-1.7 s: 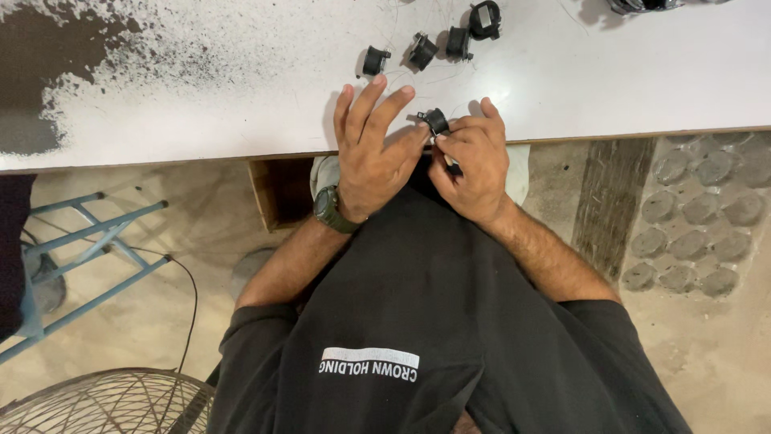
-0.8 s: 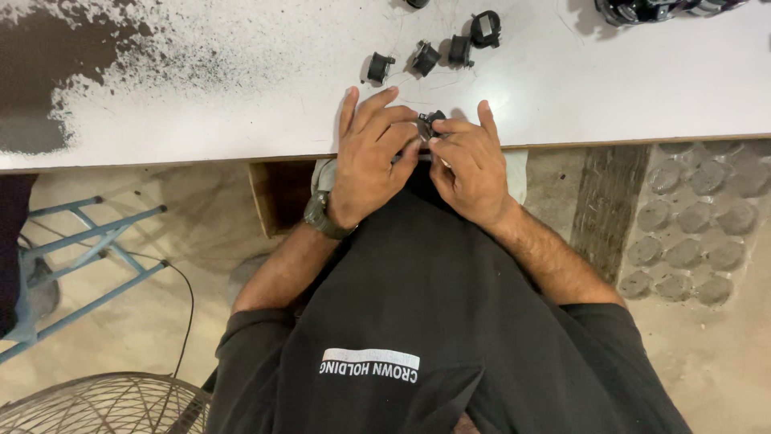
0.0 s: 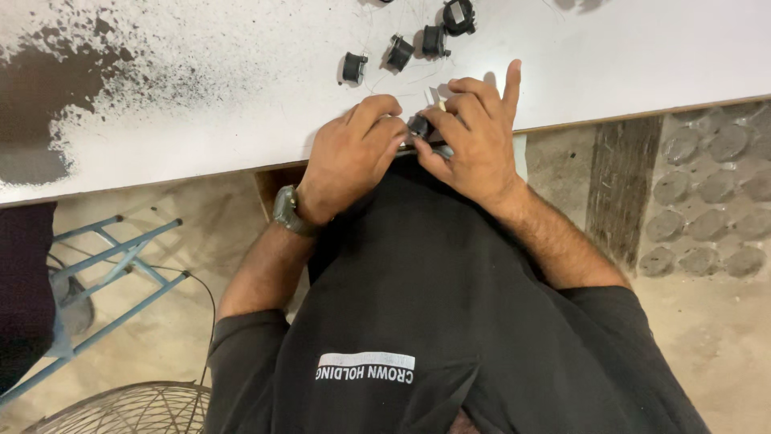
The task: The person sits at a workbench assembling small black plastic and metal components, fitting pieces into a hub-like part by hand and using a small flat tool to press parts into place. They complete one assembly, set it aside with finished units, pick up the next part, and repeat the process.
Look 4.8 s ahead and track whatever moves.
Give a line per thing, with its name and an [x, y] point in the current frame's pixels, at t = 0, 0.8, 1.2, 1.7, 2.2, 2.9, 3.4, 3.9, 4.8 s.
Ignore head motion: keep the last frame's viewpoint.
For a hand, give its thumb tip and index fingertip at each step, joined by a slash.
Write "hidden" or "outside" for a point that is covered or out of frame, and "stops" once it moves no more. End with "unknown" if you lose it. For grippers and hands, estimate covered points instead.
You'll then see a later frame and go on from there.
black coil bobbin: [418, 125] [422, 131] [415, 127] [409, 129] [427, 111] [479, 44] stops
black coil bobbin: [353, 68] [353, 68] [353, 68] [353, 68] [353, 68] [393, 117] stops
small flat blade cutter: [435, 96] [431, 103] [445, 114] [436, 162] [452, 151] [418, 94] [428, 126] [424, 153] hidden
left hand: [403, 140]/[399, 126] [403, 142]/[402, 133] [399, 137]/[391, 131] [400, 139]/[396, 131] [390, 117]/[376, 108] [377, 129]/[387, 102] [386, 133]/[385, 124] [386, 136]/[385, 134] [385, 133]/[384, 132]
right hand: [418, 143]/[428, 116] [417, 147]/[425, 121] [427, 145]/[431, 125] [426, 154]/[427, 148] [446, 129]/[441, 125] [399, 131]/[404, 108] [417, 136]/[414, 128] [412, 141]/[409, 136] [414, 140]/[407, 144]

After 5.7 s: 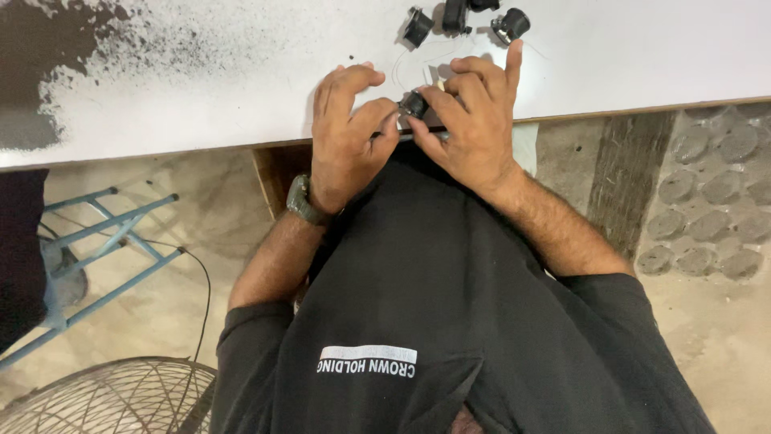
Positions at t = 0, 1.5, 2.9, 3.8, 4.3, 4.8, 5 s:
black coil bobbin: [413, 105] [430, 112] [535, 36] stops
black coil bobbin: [417, 27] [417, 27] [425, 99] [419, 99] stops
small flat blade cutter: [437, 81] [449, 149] [448, 79] [444, 144] [442, 142] [438, 122] [436, 114]
left hand: [391, 117]/[389, 108] [412, 124]/[404, 123] [413, 115]/[413, 104] [405, 115]/[403, 118] [402, 116]/[401, 113] [400, 115]/[403, 112] [389, 112]/[382, 104]
right hand: [418, 121]/[427, 95] [437, 137]/[440, 132] [425, 115]/[439, 90] [435, 127]/[435, 122] [432, 127]/[434, 126] [429, 125]/[423, 126] [434, 124]/[426, 118]

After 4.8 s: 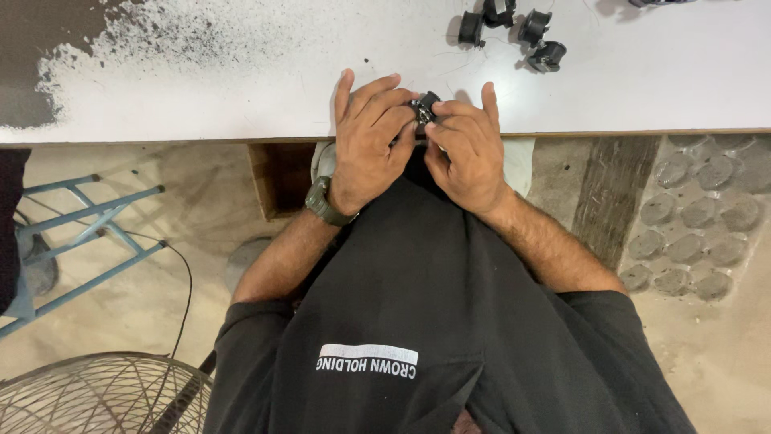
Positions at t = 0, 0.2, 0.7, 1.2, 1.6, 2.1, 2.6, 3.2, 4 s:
black coil bobbin: [425, 107] [427, 104] [433, 107] [428, 116] [427, 111] [435, 112] [475, 100] [650, 51] [745, 53]
black coil bobbin: [471, 29] [471, 29] [471, 29] [471, 29] [471, 29] [471, 29] [471, 29] [444, 80] [443, 107]
small flat blade cutter: [446, 131] [445, 123] [454, 87] [445, 93] [456, 89] [449, 149] [486, 148] [521, 72] [485, 112]
left hand: [410, 121]/[412, 118] [399, 117]/[393, 109] [413, 111]/[414, 106] [410, 120]/[413, 114] [406, 115]/[403, 117] [417, 118]/[413, 120] [436, 121]/[433, 106] [434, 91]/[444, 61] [428, 130]/[426, 116]
right hand: [436, 133]/[431, 134] [442, 132]/[435, 125] [428, 125]/[442, 99] [424, 133]/[436, 107] [436, 130]/[442, 106] [440, 141]/[443, 131] [479, 130]/[482, 121] [501, 103]/[503, 77] [457, 131]/[467, 113]

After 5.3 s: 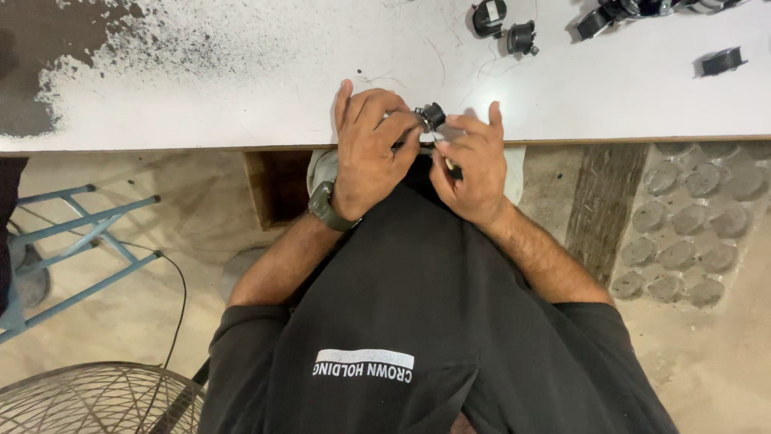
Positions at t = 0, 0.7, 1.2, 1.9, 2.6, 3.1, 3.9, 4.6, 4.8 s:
black coil bobbin: [431, 116] [428, 109] [429, 108] [425, 124] [430, 128] [452, 132] [654, 50] stops
black coil bobbin: [488, 18] [488, 18] [488, 18] [488, 18] [488, 18] [488, 18] [425, 97] [432, 116] [434, 113]
small flat blade cutter: [448, 163] [442, 152] [454, 87] [441, 101] [444, 162] [468, 128] [510, 68] [452, 88] [452, 88]
left hand: [415, 130]/[415, 124] [410, 131]/[412, 120] [406, 112]/[409, 100] [411, 124]/[407, 115] [412, 136]/[405, 131] [436, 143]/[431, 134] [413, 108]/[424, 85] [435, 140]/[428, 104] [433, 132]/[428, 110]
right hand: [438, 148]/[441, 146] [434, 135]/[430, 131] [429, 125]/[439, 97] [425, 140]/[435, 117] [433, 155]/[438, 146] [451, 152]/[454, 150] [495, 97]/[485, 75] [429, 130]/[441, 100] [431, 130]/[439, 100]

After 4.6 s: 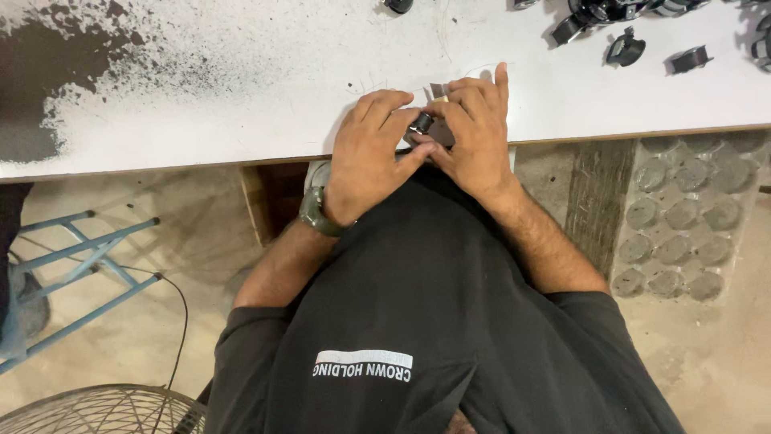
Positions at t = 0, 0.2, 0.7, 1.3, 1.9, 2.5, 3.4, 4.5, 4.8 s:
small flat blade cutter: [440, 96] [439, 96] [438, 98] [438, 103] [428, 153] [431, 160] hidden [435, 108] [426, 108]
left hand: [426, 145]/[417, 112] [423, 138]/[417, 117] [390, 160]/[379, 146] [365, 123]/[360, 112] [398, 138]/[395, 127] [396, 140]/[395, 141] [396, 138]/[395, 136] [388, 136]/[391, 133] [395, 137]/[394, 129]
right hand: [420, 137]/[430, 108] [422, 138]/[428, 108] [408, 138]/[426, 108] [413, 137]/[430, 112] [422, 153]/[428, 141] [421, 149]/[419, 142] [416, 148]/[415, 148] [404, 141]/[417, 118] [407, 150]/[415, 121]

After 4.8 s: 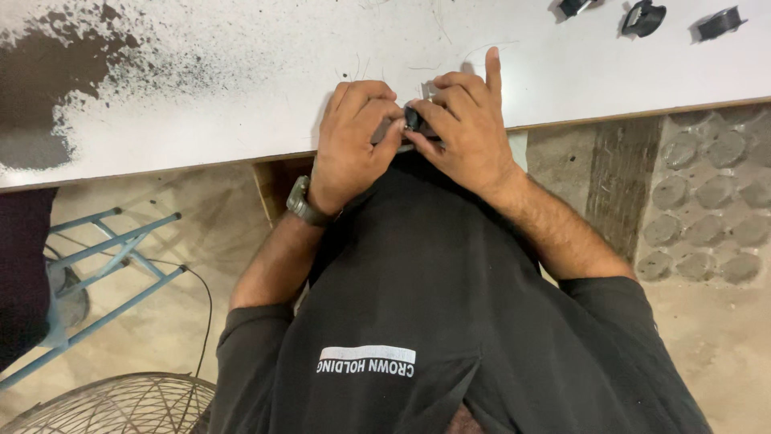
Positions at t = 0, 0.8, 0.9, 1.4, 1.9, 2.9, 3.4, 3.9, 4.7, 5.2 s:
black coil bobbin: [412, 118] [414, 117] [415, 117] [420, 116] [488, 21] outside stops
small flat blade cutter: [428, 93] [438, 155] [437, 154] [465, 120] [496, 82] [447, 71] [456, 96] [443, 141] stops
left hand: [395, 125]/[393, 117] [398, 129]/[392, 124] [398, 130]/[393, 125] [404, 129]/[398, 124] [458, 15]/outside [398, 120]/[412, 61] [401, 114]/[403, 101] [403, 121]/[404, 113] stops
right hand: [410, 138]/[416, 107] [426, 146]/[427, 139] [425, 146]/[426, 139] [428, 138]/[427, 135] [492, 88]/[492, 78] [421, 124]/[434, 88] [436, 120]/[438, 102] [432, 128]/[432, 119] [430, 130]/[431, 125] [426, 124]/[424, 125]

